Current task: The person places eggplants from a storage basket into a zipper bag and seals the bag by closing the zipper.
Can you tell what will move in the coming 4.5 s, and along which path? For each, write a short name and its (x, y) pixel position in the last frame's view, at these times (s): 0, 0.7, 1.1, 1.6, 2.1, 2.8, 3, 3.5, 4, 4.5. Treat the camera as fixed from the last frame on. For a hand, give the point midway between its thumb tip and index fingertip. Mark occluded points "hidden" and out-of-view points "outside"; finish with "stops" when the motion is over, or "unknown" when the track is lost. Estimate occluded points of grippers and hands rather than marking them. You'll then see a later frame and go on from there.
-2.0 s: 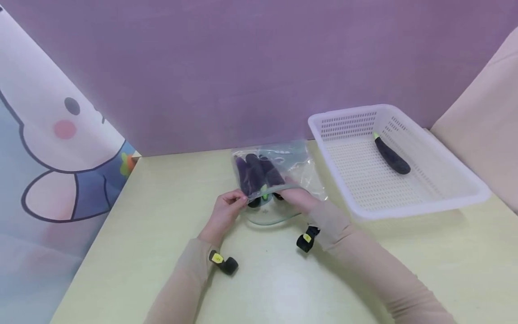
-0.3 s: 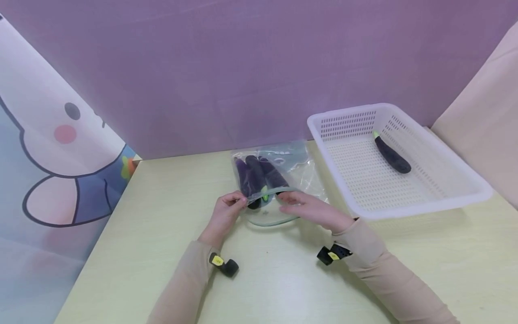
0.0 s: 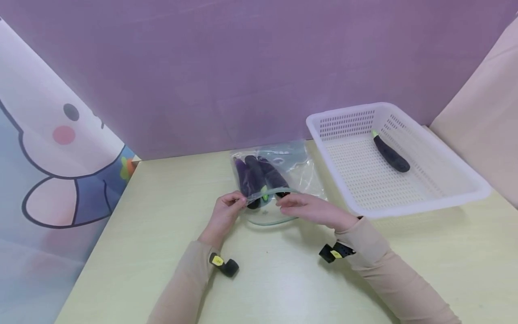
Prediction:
right hand: (277, 208) (279, 214) (281, 214) (283, 211) (291, 202) (312, 182) (316, 176) (326, 165) (336, 151) (343, 143)

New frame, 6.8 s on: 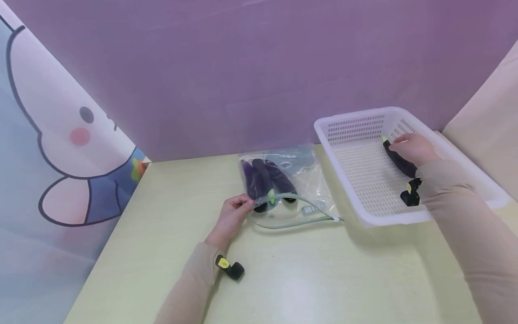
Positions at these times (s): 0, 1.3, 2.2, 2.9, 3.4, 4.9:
right hand: (393, 145) (404, 151) (401, 164) (395, 166) (391, 169) unknown

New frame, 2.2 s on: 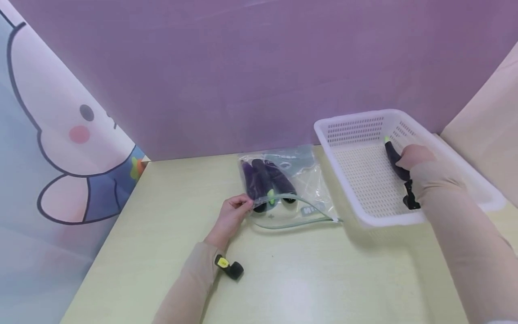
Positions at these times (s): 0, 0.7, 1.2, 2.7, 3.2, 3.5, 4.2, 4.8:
purple eggplant with green stem: (396, 160) (393, 162) (388, 163) hidden (387, 156) (387, 155) (382, 145) (384, 140)
right hand: (400, 165) (393, 168) (390, 170) unknown

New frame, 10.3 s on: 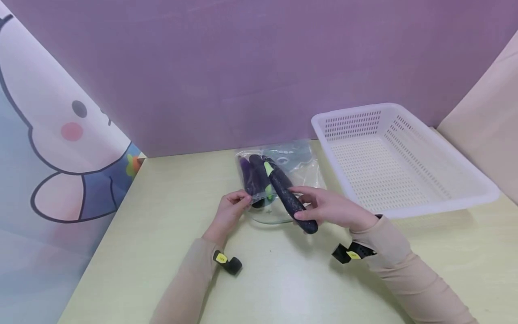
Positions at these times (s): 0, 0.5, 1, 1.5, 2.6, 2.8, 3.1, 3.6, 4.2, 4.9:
purple eggplant with green stem: (289, 199) (288, 218) (288, 225) (288, 224) (286, 208) (284, 202) (288, 195) (296, 189) (293, 190) (289, 183)
right hand: (290, 203) (288, 220) (287, 227) (287, 229) (284, 212) (284, 204) (286, 198) (294, 193) (291, 197) (287, 189)

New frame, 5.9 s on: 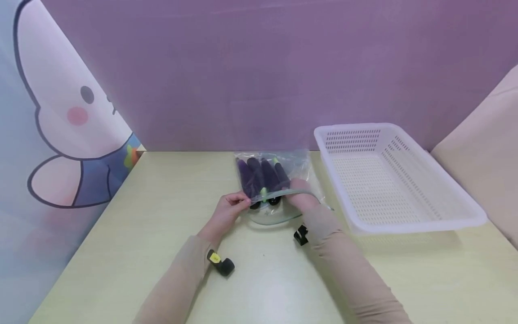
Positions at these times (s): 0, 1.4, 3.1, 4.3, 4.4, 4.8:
right hand: (285, 189) (285, 190) (282, 194) (294, 200) (298, 196) (312, 187)

